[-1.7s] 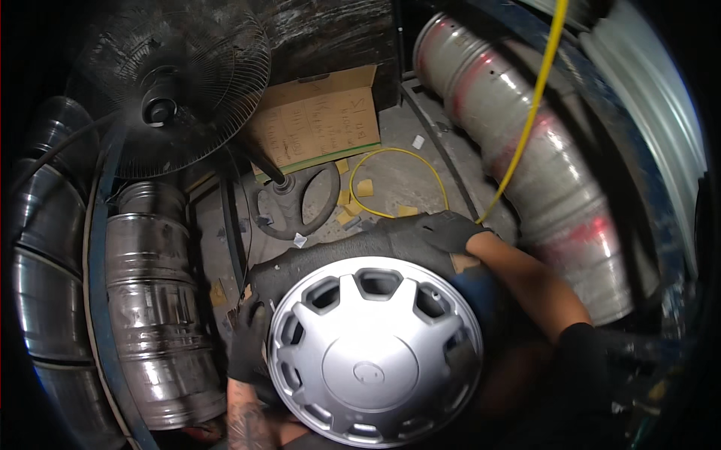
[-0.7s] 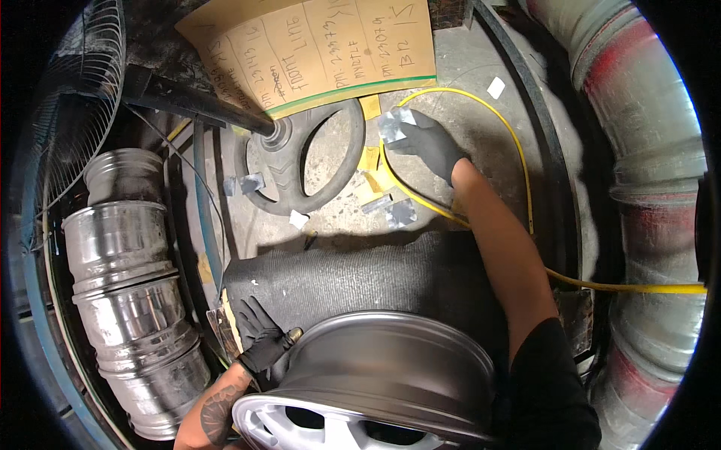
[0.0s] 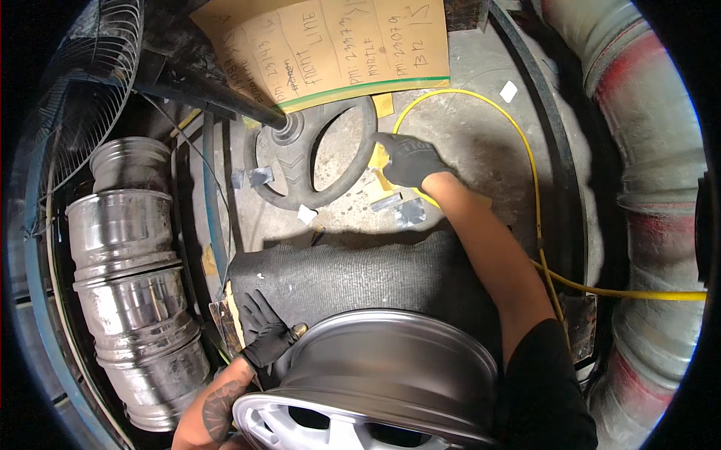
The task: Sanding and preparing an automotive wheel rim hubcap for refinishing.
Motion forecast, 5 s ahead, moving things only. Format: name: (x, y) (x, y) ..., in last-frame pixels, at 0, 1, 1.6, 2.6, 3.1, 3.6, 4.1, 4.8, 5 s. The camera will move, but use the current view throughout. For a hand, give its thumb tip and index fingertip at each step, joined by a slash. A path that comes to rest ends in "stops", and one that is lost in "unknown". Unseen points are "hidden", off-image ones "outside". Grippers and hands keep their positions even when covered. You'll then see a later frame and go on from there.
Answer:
bunch of grey and yellow sandpaper pieces: (381, 161) hidden (394, 189) (443, 195) (465, 199) (453, 188) (465, 189) (450, 203) (447, 206)
worn blue-grey sandpaper scrap: hidden (375, 197) (375, 197) (458, 155) stops
left hand: (304, 329)/(289, 341) (306, 329)/(253, 296) (307, 332)/(255, 295) (302, 327)/(294, 328) (300, 327)/(290, 334) (303, 328)/(293, 331) (301, 326)/(291, 338) (297, 325)/(298, 332) (300, 325)/(292, 330)
right hand: (386, 167)/(379, 144) (395, 204)/(399, 175) (398, 197)/(398, 185) (471, 196)/(468, 176) (465, 200)/(462, 182) (469, 202)/(471, 197) (480, 193)/(486, 191) (434, 191)/(436, 167) (438, 197)/(448, 182)

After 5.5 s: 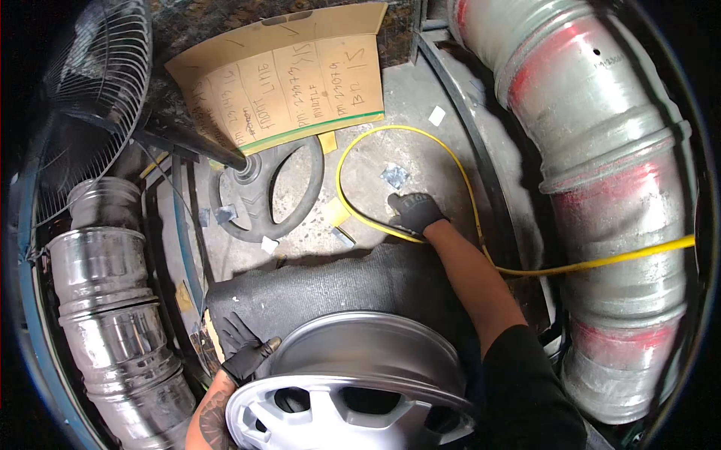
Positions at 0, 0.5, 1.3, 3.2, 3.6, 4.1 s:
bunch of grey and yellow sandpaper pieces: (397, 219) (436, 288) outside outside (266, 449) (232, 446)
left hand: (279, 342)/(275, 348) (214, 354)/(216, 339) outside outside outside outside/(228, 443)
right hand: (392, 224)/(392, 205) (407, 291)/(413, 276) outside outside outside outside

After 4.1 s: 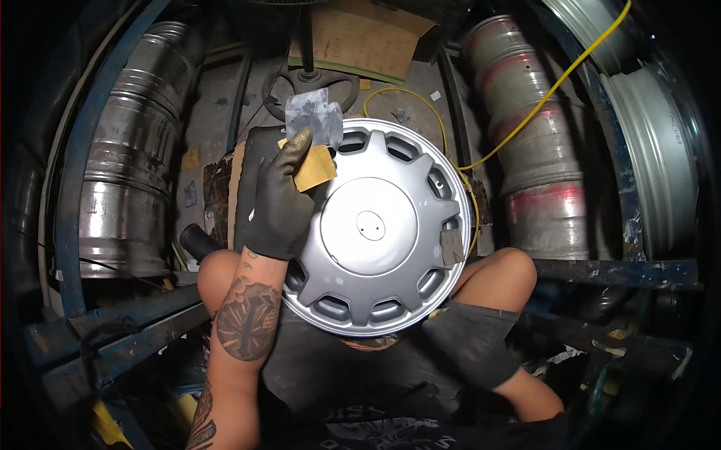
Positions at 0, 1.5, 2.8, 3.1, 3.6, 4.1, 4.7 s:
bunch of grey and yellow sandpaper pieces: (313, 137) (296, 121) (311, 125) (310, 128) (388, 188) (342, 158) (289, 124)
grey sandpaper piece with yellow back: hidden (356, 241) (339, 203) (424, 244) (448, 275) (416, 223) (349, 238)
left hand: (325, 174)/(311, 135) (284, 131)/(295, 120) (304, 136)/(311, 123) (302, 140)/(310, 128) (370, 186)/(388, 188) (333, 158)/(351, 162) (302, 153)/(294, 119)
right hand: (443, 357)/(431, 343) (368, 254)/(360, 236) (359, 228)/(353, 205) (424, 266)/(421, 248) (480, 243)/(461, 228) (423, 221)/(422, 205) (350, 259)/(341, 241)

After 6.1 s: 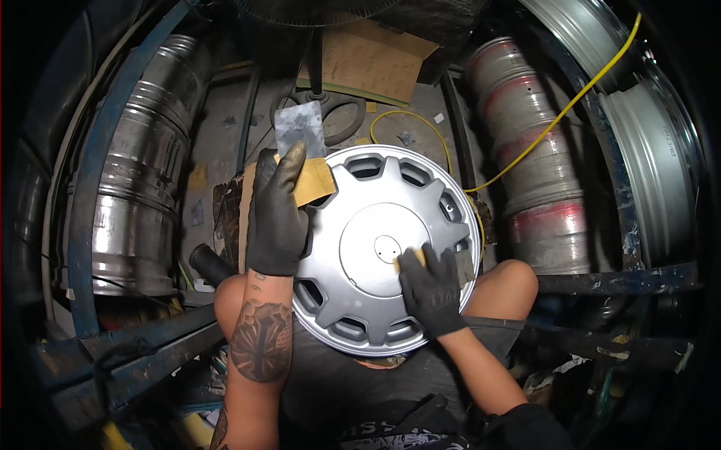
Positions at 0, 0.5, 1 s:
left hand: (305, 162)/(307, 155) (291, 156)/(309, 148) (305, 180)/(294, 142)

